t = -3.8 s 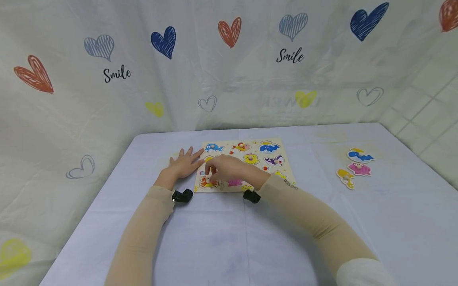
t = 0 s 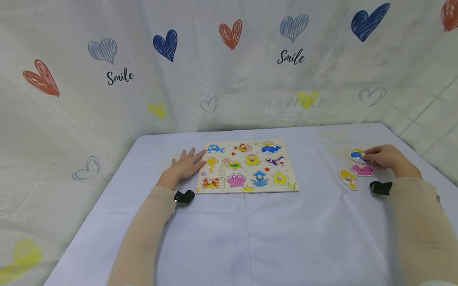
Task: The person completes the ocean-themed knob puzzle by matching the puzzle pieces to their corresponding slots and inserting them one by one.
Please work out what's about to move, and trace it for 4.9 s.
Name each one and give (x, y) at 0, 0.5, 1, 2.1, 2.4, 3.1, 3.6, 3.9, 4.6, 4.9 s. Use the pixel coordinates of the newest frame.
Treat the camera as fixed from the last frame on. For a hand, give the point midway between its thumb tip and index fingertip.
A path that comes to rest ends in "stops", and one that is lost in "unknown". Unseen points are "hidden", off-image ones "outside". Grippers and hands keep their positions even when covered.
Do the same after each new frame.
blue whale puzzle piece: hidden hidden hidden (292, 142) (282, 144) (271, 148) stops

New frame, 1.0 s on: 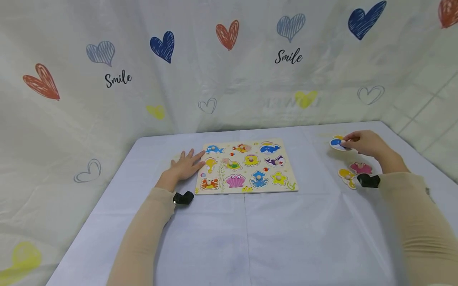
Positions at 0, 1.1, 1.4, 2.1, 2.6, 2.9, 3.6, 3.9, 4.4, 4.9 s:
blue whale puzzle piece: hidden (290, 141) (280, 143) (270, 147) stops

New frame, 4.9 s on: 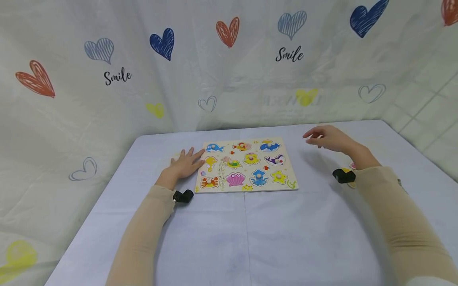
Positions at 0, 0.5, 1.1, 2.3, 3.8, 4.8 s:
yellow jellyfish puzzle piece: (348, 176) (348, 176) (347, 177) (319, 169) (235, 163) (211, 165)
right hand: (312, 140) (337, 159) (353, 176) (325, 170) (241, 162) (216, 164)

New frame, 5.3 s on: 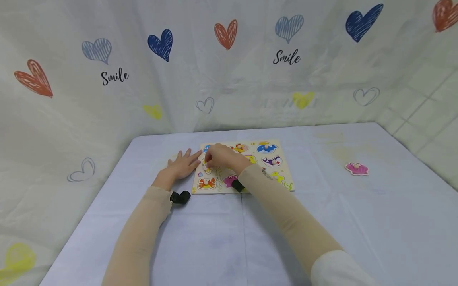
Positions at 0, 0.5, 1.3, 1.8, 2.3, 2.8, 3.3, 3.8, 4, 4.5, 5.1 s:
right hand: (212, 165) (211, 164) (213, 162) (227, 159) (260, 156) (294, 150) (329, 149) (355, 157) (360, 162) (366, 167) (365, 168)

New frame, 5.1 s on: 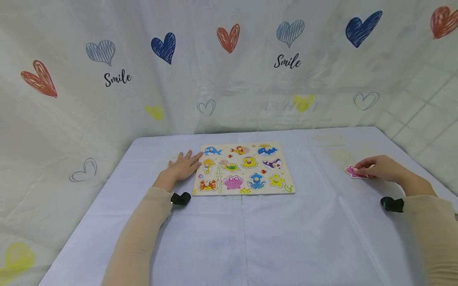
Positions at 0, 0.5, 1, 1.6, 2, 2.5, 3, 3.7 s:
pink shell puzzle piece: (356, 172) (348, 163) (322, 161) (290, 167) (272, 171) (251, 174) (235, 181) hidden
right hand: (364, 171) (354, 163) (327, 160) (296, 166) (277, 170) (257, 175) (242, 179) unknown

